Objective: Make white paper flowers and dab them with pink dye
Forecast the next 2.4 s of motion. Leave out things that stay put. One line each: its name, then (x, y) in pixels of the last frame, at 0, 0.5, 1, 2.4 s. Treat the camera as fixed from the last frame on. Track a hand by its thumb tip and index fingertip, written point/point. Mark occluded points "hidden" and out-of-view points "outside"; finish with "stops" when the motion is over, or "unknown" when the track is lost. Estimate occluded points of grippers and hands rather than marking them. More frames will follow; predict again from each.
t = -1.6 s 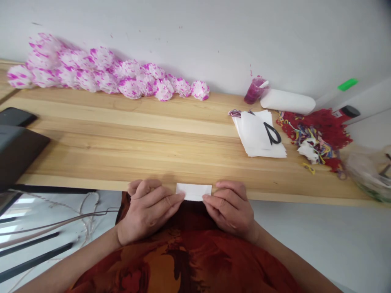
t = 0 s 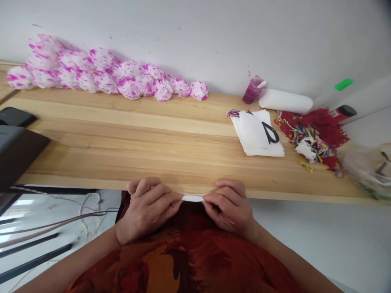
white tissue paper piece: (192, 198) (193, 196) (194, 195) (192, 190)
left hand: (178, 196)/(179, 197) (178, 194)/(177, 200) (175, 196)/(183, 192) (178, 188)/(176, 192)
right hand: (208, 199)/(207, 201) (209, 198)/(210, 203) (209, 200)/(207, 197) (210, 190)/(210, 195)

